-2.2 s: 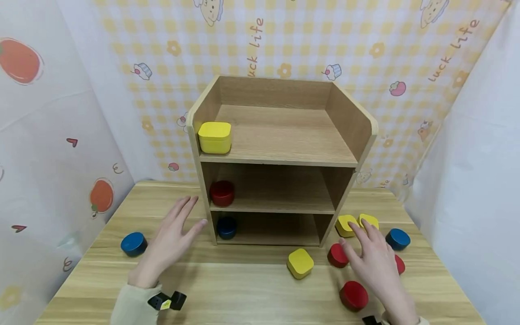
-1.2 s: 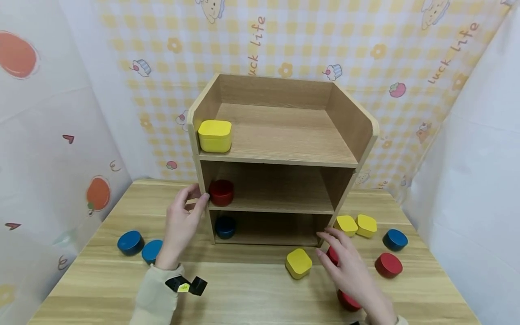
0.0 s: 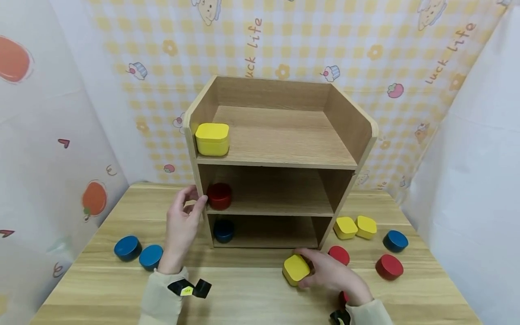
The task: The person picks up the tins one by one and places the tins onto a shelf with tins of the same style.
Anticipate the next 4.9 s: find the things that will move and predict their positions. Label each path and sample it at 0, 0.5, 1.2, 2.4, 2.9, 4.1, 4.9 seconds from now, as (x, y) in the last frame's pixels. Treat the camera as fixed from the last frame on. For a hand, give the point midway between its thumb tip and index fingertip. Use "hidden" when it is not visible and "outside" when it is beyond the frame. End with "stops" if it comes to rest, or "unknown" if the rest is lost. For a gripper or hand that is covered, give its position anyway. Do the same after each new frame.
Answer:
yellow square tin: (296, 270) (297, 270) (292, 262) (297, 247) (292, 212) (279, 143) (276, 140)
right hand: (293, 271) (292, 274) (287, 264) (292, 250) (288, 214) (274, 141) (273, 136)

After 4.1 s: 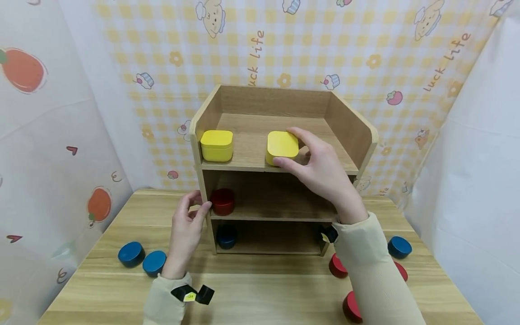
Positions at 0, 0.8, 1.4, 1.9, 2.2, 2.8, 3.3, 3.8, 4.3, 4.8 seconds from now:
right hand: (276, 146) (275, 141) (275, 141) (282, 134) (295, 154) (331, 188) (365, 194) (365, 204) (357, 214) (351, 225)

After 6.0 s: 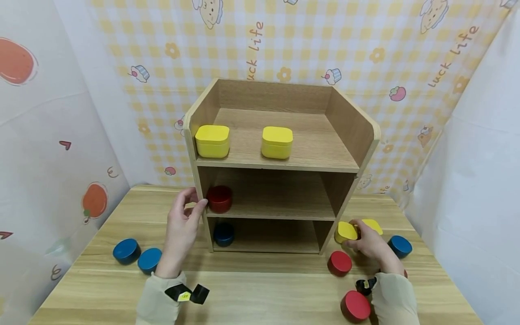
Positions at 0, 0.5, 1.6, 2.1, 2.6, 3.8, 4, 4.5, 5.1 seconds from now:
yellow square tin: (346, 233) (353, 228) (373, 222) (379, 223) (376, 223) (322, 150) (320, 147) (315, 146) (313, 147)
right hand: (345, 236) (351, 230) (370, 222) (375, 225) (372, 226) (317, 146) (314, 142) (311, 140) (307, 140)

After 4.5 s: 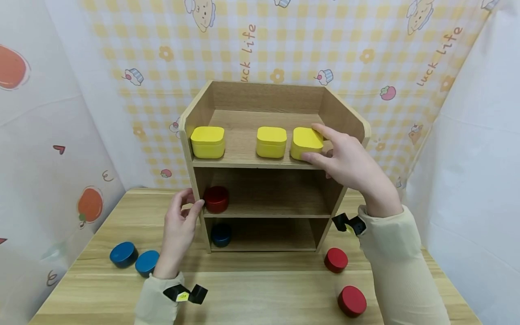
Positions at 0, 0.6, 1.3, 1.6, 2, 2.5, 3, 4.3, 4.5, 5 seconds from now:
yellow square tin: (271, 143) (271, 143) (271, 143) (271, 143) (271, 143) (263, 142) (257, 142) stops
yellow square tin: (306, 144) (304, 145) (304, 145) (304, 145) (302, 145) (293, 144) (286, 144) (295, 144) stops
right hand: (304, 139) (300, 139) (299, 140) (300, 139) (297, 139) (288, 138) (283, 138) (291, 138) (292, 137) (303, 136)

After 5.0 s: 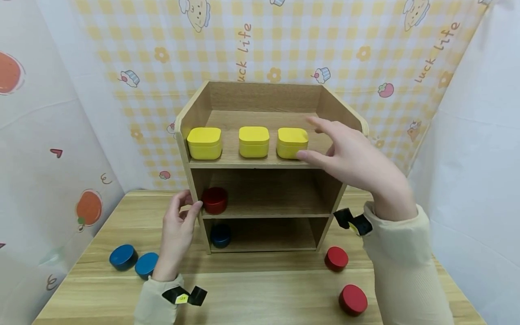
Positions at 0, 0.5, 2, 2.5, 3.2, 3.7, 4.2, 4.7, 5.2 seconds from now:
yellow square tin: (359, 226) (359, 226) (359, 226) (359, 226) (359, 226) (358, 225) (359, 224) (365, 213) (362, 201)
right hand: (299, 135) (333, 178) (361, 206) (362, 209) (364, 214) (360, 221) (360, 222) (366, 214) (371, 206)

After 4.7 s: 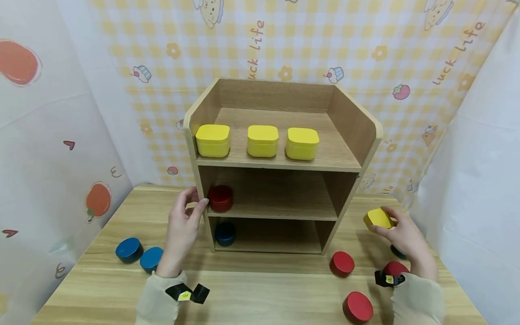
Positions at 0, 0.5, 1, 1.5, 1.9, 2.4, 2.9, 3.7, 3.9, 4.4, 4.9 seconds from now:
yellow square tin: (378, 220) (385, 213) (393, 210) (394, 207) (392, 204) (385, 199) (369, 179) (345, 156) (343, 150) (338, 145) (337, 143)
right hand: (375, 219) (382, 212) (391, 206) (392, 204) (392, 203) (387, 203) (367, 180) (341, 153) (339, 148) (334, 139) (342, 141)

